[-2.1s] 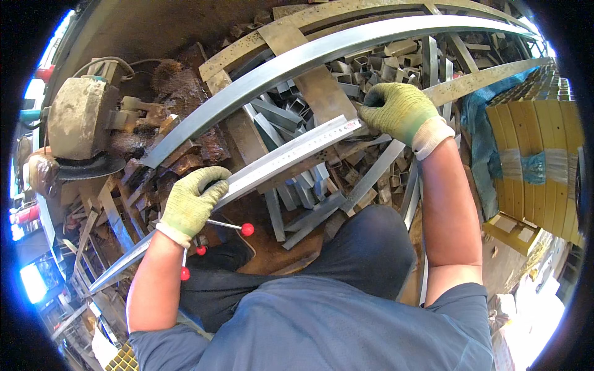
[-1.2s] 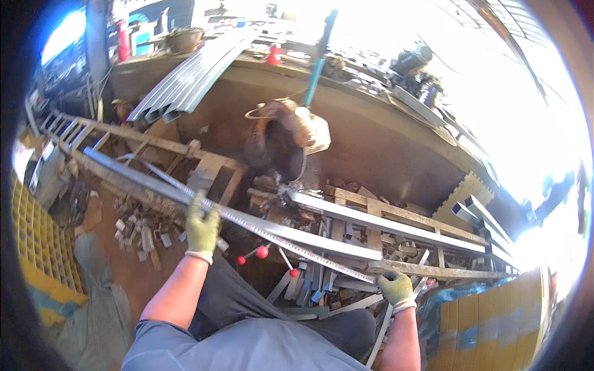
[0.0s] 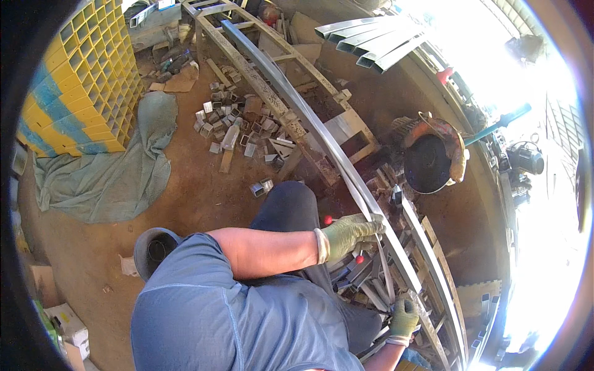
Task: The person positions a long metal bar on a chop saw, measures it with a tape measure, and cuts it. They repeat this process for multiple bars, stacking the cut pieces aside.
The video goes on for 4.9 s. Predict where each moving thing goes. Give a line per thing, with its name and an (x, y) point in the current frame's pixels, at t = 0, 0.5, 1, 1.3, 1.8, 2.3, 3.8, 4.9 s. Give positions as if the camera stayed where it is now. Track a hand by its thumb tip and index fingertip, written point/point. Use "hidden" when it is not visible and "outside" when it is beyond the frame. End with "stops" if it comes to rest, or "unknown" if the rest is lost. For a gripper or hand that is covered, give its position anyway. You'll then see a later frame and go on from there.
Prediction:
green tape measure: (399, 302) (399, 306) (362, 259) (298, 171) (253, 175) (262, 169) hidden hidden
shorter square metal bar: (332, 153) (332, 153) (332, 153) (339, 162) (341, 159) (321, 140) (356, 218) (339, 169)
left hand: (373, 207)/(375, 204) (380, 227)/(385, 214) (370, 265)/(374, 265) (301, 175)/(302, 168) (259, 182)/(251, 180) (258, 201)/(259, 204) (276, 209)/(277, 173) (294, 193)/(287, 214)
right hand: (401, 300)/(397, 304) (400, 303)/(397, 306) (374, 258)/(373, 250) (370, 251)/(374, 235) (388, 263)/(392, 251) (394, 260)/(403, 248) (409, 269)/(420, 263) (334, 234)/(331, 215)

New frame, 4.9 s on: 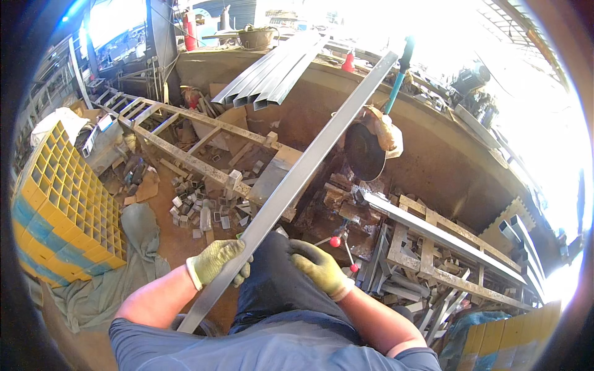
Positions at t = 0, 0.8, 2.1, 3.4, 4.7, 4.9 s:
shorter square metal bar: (274, 206) (260, 179) (270, 139) (296, 75) (296, 76) (292, 76)
left hand: (238, 243)/(247, 261) (218, 302)/(207, 291) (258, 176)/(261, 190) (284, 103)/(289, 105) (284, 109)/(284, 112) (283, 108)/(282, 111)
right hand: (292, 259)/(288, 246) (256, 175)/(256, 173) (262, 165)/(260, 164) (324, 182)/(322, 179) (293, 101)/(287, 97) (291, 99)/(286, 98)

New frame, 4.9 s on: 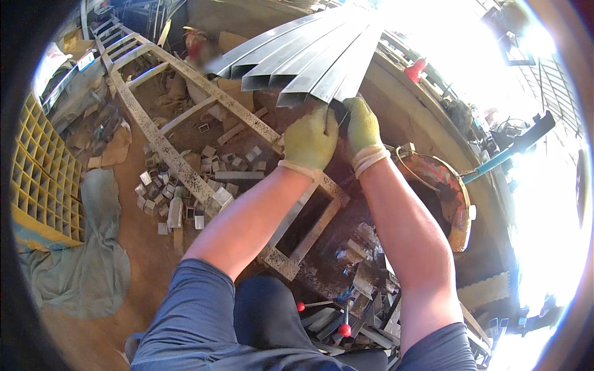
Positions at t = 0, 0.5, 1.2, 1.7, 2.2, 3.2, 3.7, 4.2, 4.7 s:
shorter square metal bar: (360, 65) (362, 60) (348, 64) (356, 77) stops
long square metal bar: (461, 349) (461, 349) (461, 349) (461, 349) (461, 349) (461, 349) (470, 336) (465, 322) (482, 338)
vise handle with three red knobs: (338, 313) (338, 313) (338, 313) (338, 313) (348, 323) (363, 328) stops
left hand: (334, 114)/(329, 116) (329, 110)/(319, 102) (260, 57)/(216, 52) (263, 148)/(248, 127) (347, 318)/(340, 314) (323, 298)/(320, 294) (331, 295)/(326, 295) (406, 313)/(417, 302) (414, 304)/(413, 291)
right hand: (349, 102)/(340, 95) (346, 95)/(339, 90) (343, 85)/(345, 88) (350, 175)/(341, 167) (383, 297)/(377, 285) (416, 326)/(409, 318) (426, 291)/(416, 286) (430, 293)/(425, 289) (438, 313)/(432, 306)

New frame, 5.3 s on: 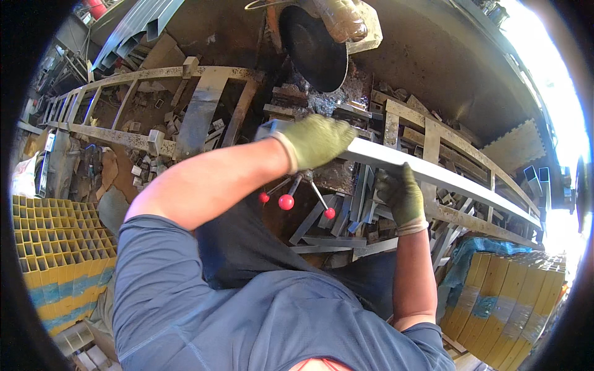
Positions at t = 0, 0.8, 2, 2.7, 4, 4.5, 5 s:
long square metal bar: (436, 174) (368, 116) (324, 104) (379, 121) (265, 96) (260, 94) (255, 96)
left hand: (334, 149)/(346, 131) (206, 92)/(219, 79) (154, 89)/(160, 77) (169, 91)/(180, 75) (201, 105)/(207, 92) (205, 101)/(212, 87) (216, 104)/(227, 89)
right hand: (407, 165)/(392, 168) (400, 142)/(409, 124) (391, 141)/(396, 120) (411, 149)/(421, 129) (408, 150)/(412, 134) (407, 149)/(411, 130) (385, 138)/(383, 121)

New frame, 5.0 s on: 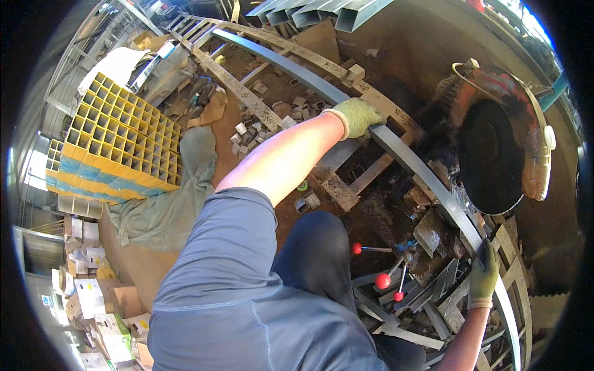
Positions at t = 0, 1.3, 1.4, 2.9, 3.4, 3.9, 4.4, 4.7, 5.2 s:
long square metal bar: (422, 172) (422, 177) (422, 178) (448, 203) (446, 200) (450, 204) (446, 196) stops
vise handle with three red knobs: (392, 264) (392, 264) (392, 264) (389, 255) (387, 252) (396, 265) (395, 263) (400, 261) (401, 261)
left hand: (365, 132)/(382, 124) (369, 137)/(384, 125) (368, 137)/(383, 125) (399, 162)/(416, 149) (396, 163)/(413, 148) (401, 165)/(418, 150) (400, 160)/(412, 145) (378, 252)/(374, 235) (385, 254)/(377, 239)
right hand: (478, 257)/(487, 242) (486, 266)/(491, 252) (486, 266)/(492, 251) (388, 279)/(396, 275) (359, 232)/(355, 233) (362, 240)/(355, 236) (399, 275)/(404, 273) (399, 276)/(403, 274) (404, 274)/(407, 269)

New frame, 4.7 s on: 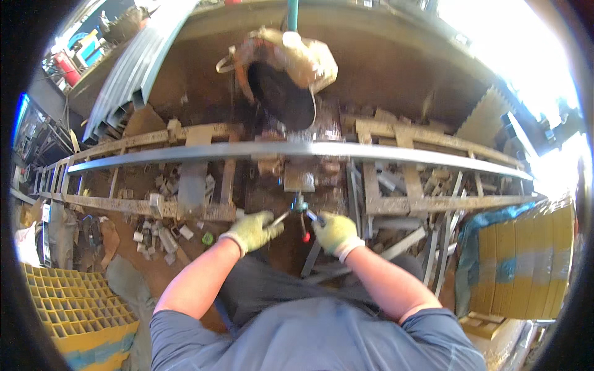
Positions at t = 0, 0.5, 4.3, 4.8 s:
left hand: (281, 224)/(271, 218) (288, 220)/(276, 218) (254, 149)/(248, 145) (258, 146)/(252, 143)

